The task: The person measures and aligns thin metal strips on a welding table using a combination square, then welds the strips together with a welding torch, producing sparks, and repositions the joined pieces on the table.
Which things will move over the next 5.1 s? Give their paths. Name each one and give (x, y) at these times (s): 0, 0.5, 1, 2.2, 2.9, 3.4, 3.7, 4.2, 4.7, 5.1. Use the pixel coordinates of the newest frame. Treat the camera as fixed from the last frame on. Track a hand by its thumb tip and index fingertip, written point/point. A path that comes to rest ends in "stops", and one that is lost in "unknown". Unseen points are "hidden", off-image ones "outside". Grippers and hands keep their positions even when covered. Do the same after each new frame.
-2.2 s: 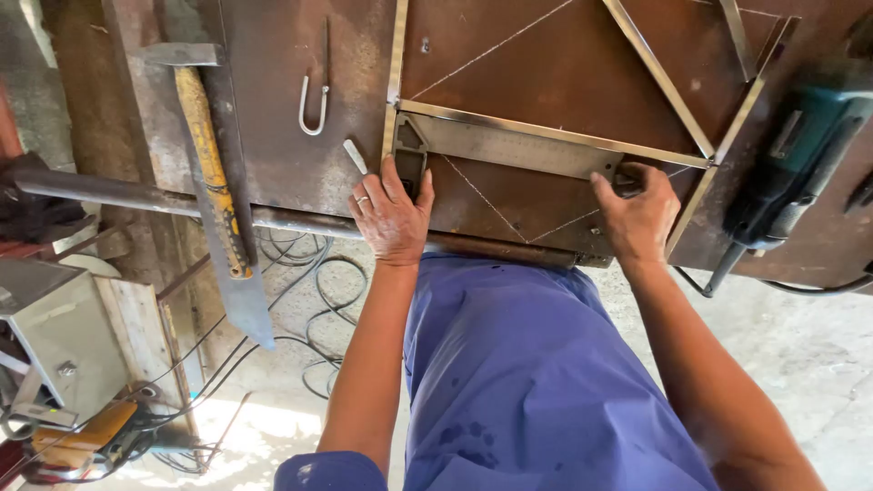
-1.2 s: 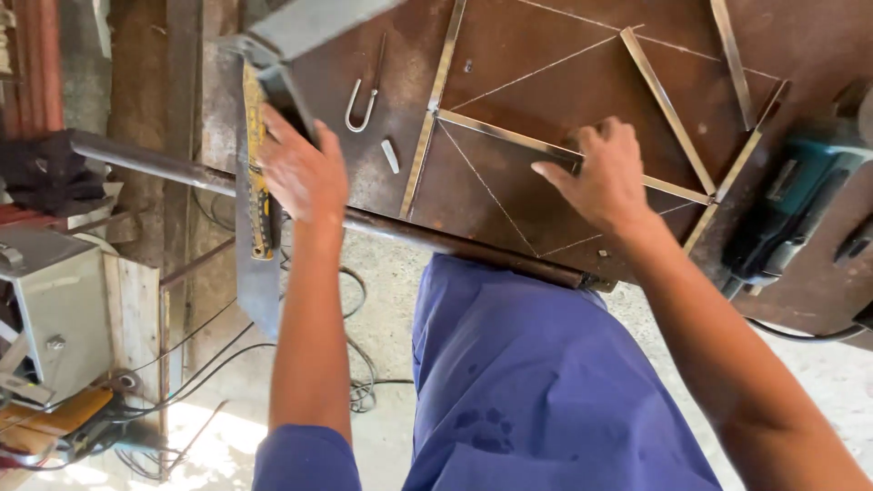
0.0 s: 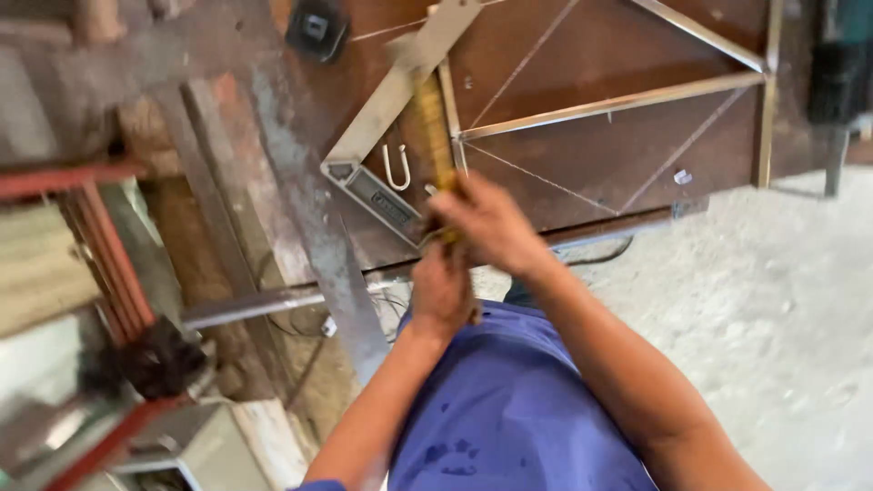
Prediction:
steel try square: (378, 112) (378, 112) (378, 112) (257, 175) (304, 161) (269, 171) (450, 171) (464, 173) (465, 172) (472, 173)
yellow-handled hammer: (439, 150) (556, 208) (598, 235) (813, 74) (834, 131) stops
H-shaped metal strip frame: (614, 104) (525, 82) (461, 67) (482, 161) (513, 142) stops
right hand: (428, 214)/(427, 198) (565, 249)/(583, 233) (592, 255)/(625, 232) (749, 107)/(754, 101) (497, 149)/(498, 138) (497, 150)/(490, 132) (500, 202)/(487, 126) (507, 189)/(498, 153) (572, 165)/(612, 134) (589, 146)/(609, 140)

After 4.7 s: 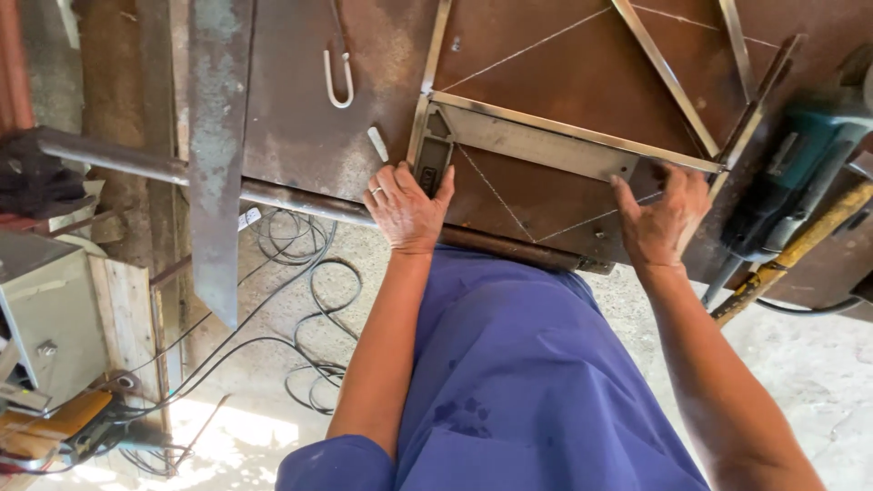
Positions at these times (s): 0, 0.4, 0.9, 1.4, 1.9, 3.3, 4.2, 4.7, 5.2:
steel try square: (505, 136) (509, 141) (517, 138) (518, 142) (527, 155) (492, 122) (492, 122) (492, 122) (518, 130)
yellow-handled hammer: (805, 245) (805, 245) (805, 245) (805, 245) (802, 241) (347, 232) (343, 242) (292, 191) (294, 192)
H-shaped metal strip frame: (573, 132) (573, 132) (585, 131) (583, 132) (569, 115) (569, 115) (569, 115) (569, 115) (581, 112)
left hand: (462, 172)/(404, 165) (460, 165)/(406, 171) (464, 198)/(403, 187) (461, 215)/(421, 195) (462, 232)/(441, 210) (357, 211)/(361, 224) (363, 224)/(359, 238) (311, 150)/(292, 169) (444, 145)/(414, 148)
right hand: (608, 178)/(658, 166) (627, 167)/(643, 169) (613, 165)/(654, 145) (677, 169)/(707, 153) (807, 235)/(812, 260) (490, 43)/outside (497, 38)/outside (528, 136)/(552, 119) (584, 160)/(626, 121)

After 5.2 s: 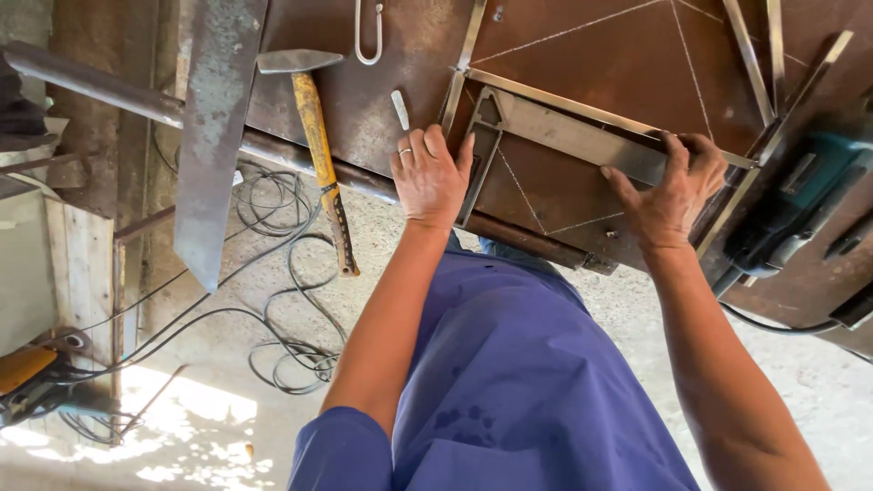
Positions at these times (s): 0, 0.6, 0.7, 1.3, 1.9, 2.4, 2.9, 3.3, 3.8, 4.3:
steel try square: (546, 128) (538, 123) (533, 125) (537, 133) outside outside outside stops
H-shaped metal strip frame: (607, 119) (588, 118) (583, 119) (614, 129) (599, 111) (599, 111) (598, 115) (600, 125) (685, 96) (687, 137)
left hand: (468, 134)/(436, 132) (444, 128)/(424, 151) (442, 134)/(419, 153) (468, 215)/(427, 216) (318, 117)/(289, 140) (243, 83)/(228, 117) (324, 88)/(306, 92) (424, 131)/(400, 135) (434, 48)/(450, 30) (441, 105)/(444, 82)
right hand: (607, 169)/(658, 134) (633, 170)/(697, 139) (642, 179)/(706, 146) (664, 176)/(686, 175) (593, 40)/(596, 39) (711, 96)/(722, 103) (649, 110)/(667, 104) (605, 147)/(623, 128) (718, 130)/(735, 113) (707, 159)/(724, 127)

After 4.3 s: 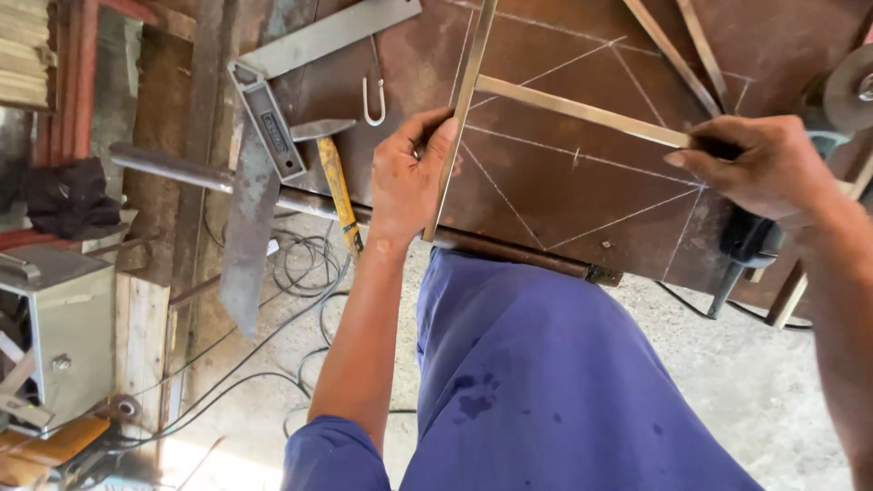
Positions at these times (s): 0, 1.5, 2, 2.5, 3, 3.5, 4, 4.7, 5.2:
H-shaped metal strip frame: (641, 130) (596, 166) (583, 175) (563, 241) stops
black welding electrode holder: hidden hidden hidden hidden (693, 290) (648, 261) (636, 265) (639, 278) (655, 273)
thin welding rod: hidden hidden hidden hidden (562, 146) (447, 178) (430, 183) (463, 188) (485, 186)
left hand: (454, 131)/(455, 118) (438, 185)/(422, 189) (440, 213)/(419, 194) (459, 211)/(437, 191) (536, 194)/(493, 162) (536, 202)/(542, 183) (550, 204)/(547, 183) (572, 225)/(565, 205) (561, 225)/(535, 199)
right hand: (679, 165)/(687, 140) (831, 199)/(842, 197) unknown

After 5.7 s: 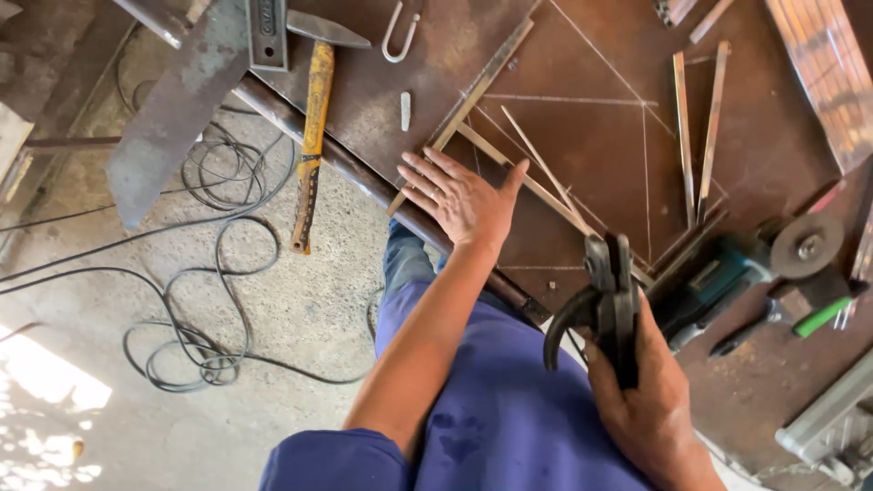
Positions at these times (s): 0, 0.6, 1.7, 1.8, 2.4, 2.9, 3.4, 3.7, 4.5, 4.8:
H-shaped metal strip frame: (548, 199) (573, 197) (579, 186) (579, 185) (578, 185) (579, 185) (580, 186) (579, 187) (562, 193) (562, 192)
black welding electrode holder: (610, 311) (602, 274) (604, 262) (603, 262) (604, 260) (605, 261) (606, 260) (610, 265) (614, 216) (606, 221)
thin welding rod: (543, 166) (528, 168) (522, 164) (522, 165) (522, 164) (523, 165) (524, 164) (527, 166) (567, 107) (561, 113)
left hand: (526, 162)/(423, 152) (532, 163)/(435, 151) (537, 158)/(442, 151) stops
right hand: (591, 352)/(635, 290) (603, 312)/(629, 253) (611, 289)/(632, 233) (614, 289)/(631, 234) (612, 290)/(629, 233) (613, 295)/(629, 235) (615, 294)/(630, 236) (614, 304)/(635, 245) (609, 272)/(646, 204) (601, 272)/(640, 206)

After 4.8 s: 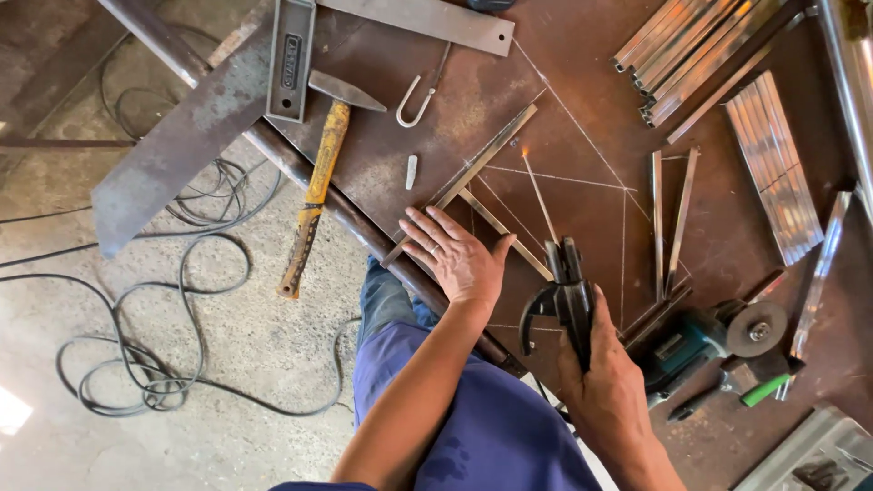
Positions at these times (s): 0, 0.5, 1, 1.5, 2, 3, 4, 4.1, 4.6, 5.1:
black welding electrode holder: (572, 300) (574, 305) (575, 307) (583, 310) (578, 304) (583, 306) (568, 355) (564, 353) (552, 342) (551, 339)
thin welding rod: (540, 196) (540, 203) (544, 203) (550, 203) (544, 199) (548, 205) (516, 242) (510, 244) (498, 239) (496, 237)
right hand: (564, 348)/(602, 291) (568, 351)/(607, 295) (568, 352)/(605, 298) (575, 354)/(612, 302) (571, 348)/(607, 292) (581, 347)/(612, 294) (565, 396)/(593, 335) (561, 395)/(587, 337) (550, 379)/(575, 321) (548, 378)/(573, 320)

